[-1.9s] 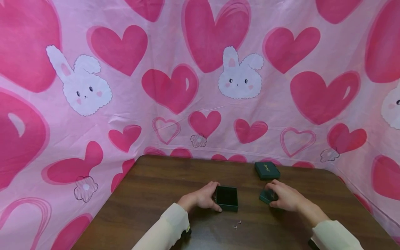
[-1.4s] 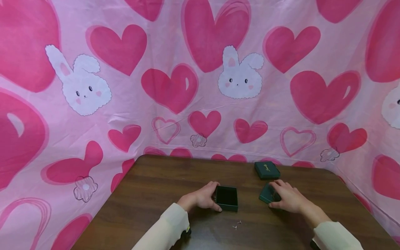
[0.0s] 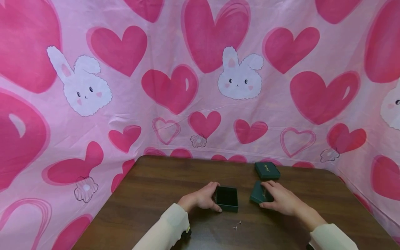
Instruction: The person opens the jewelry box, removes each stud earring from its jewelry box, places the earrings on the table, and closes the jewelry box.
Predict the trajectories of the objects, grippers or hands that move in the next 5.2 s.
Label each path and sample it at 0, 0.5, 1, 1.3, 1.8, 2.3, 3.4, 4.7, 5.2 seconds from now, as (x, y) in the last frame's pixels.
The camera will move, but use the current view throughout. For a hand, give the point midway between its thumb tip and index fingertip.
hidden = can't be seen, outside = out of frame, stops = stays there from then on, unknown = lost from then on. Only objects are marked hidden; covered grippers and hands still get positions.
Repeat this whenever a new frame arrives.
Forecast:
green jewelry box lid with gold lettering: (261, 194) (255, 193) (250, 193) (250, 193) (251, 193) (247, 193) (235, 196) (226, 195) (225, 196)
right hand: (261, 197) (255, 197) (250, 196) (250, 197) (250, 196) (247, 197) (233, 199) (223, 199) (223, 201)

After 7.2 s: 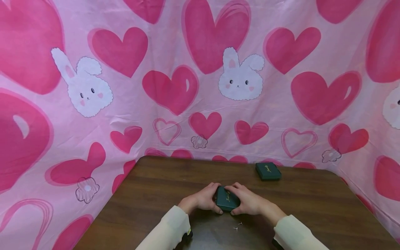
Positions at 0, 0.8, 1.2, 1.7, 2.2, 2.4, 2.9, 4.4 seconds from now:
green jewelry box base: (226, 205) (227, 201) (224, 196) (218, 186) (211, 177) (210, 174) stops
green jewelry box lid with gold lettering: (227, 198) (227, 192) (224, 186) (217, 178) (210, 171) (208, 167) stops
left hand: (223, 202) (221, 195) (218, 190) (211, 182) (205, 175) (204, 173) (201, 170) (207, 169)
right hand: (228, 203) (230, 196) (242, 188) (259, 175) (268, 171) stops

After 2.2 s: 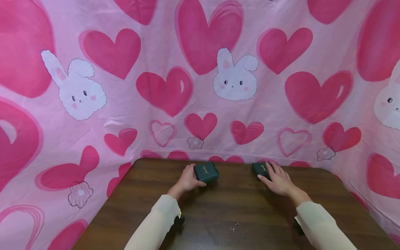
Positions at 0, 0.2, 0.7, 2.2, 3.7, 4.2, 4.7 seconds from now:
green jewelry box base: (208, 178) (206, 175) (203, 172) (205, 172) (200, 175) stops
green jewelry box base: (261, 176) (262, 176) (263, 175) (261, 176) (230, 190) (226, 198) (225, 204)
green jewelry box lid with gold lettering: (262, 169) (263, 169) (263, 168) (261, 169) (234, 182) (229, 190) (227, 197)
left hand: (201, 176) (200, 174) (197, 171) (204, 170) (221, 184) (224, 191) (224, 198)
right hand: (264, 170) (265, 172) (266, 170) (265, 172) (238, 185) (234, 193) (231, 200)

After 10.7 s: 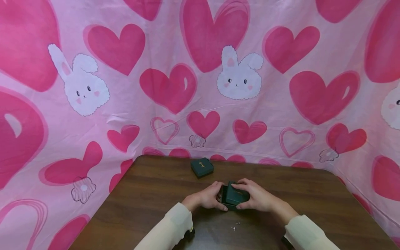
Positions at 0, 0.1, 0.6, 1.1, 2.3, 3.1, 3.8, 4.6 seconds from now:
green jewelry box lid with gold lettering: (238, 194) (238, 194) (240, 195) (243, 196) (245, 196) (249, 193) (259, 191) (264, 190)
right hand: (234, 198) (235, 198) (237, 199) (239, 199) (242, 199) (247, 197) (256, 193) (264, 192)

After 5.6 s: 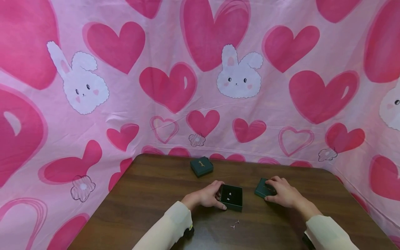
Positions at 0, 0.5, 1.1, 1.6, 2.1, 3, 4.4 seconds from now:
right hand: (266, 194) (263, 195) (252, 194) (239, 193) (233, 195) stops

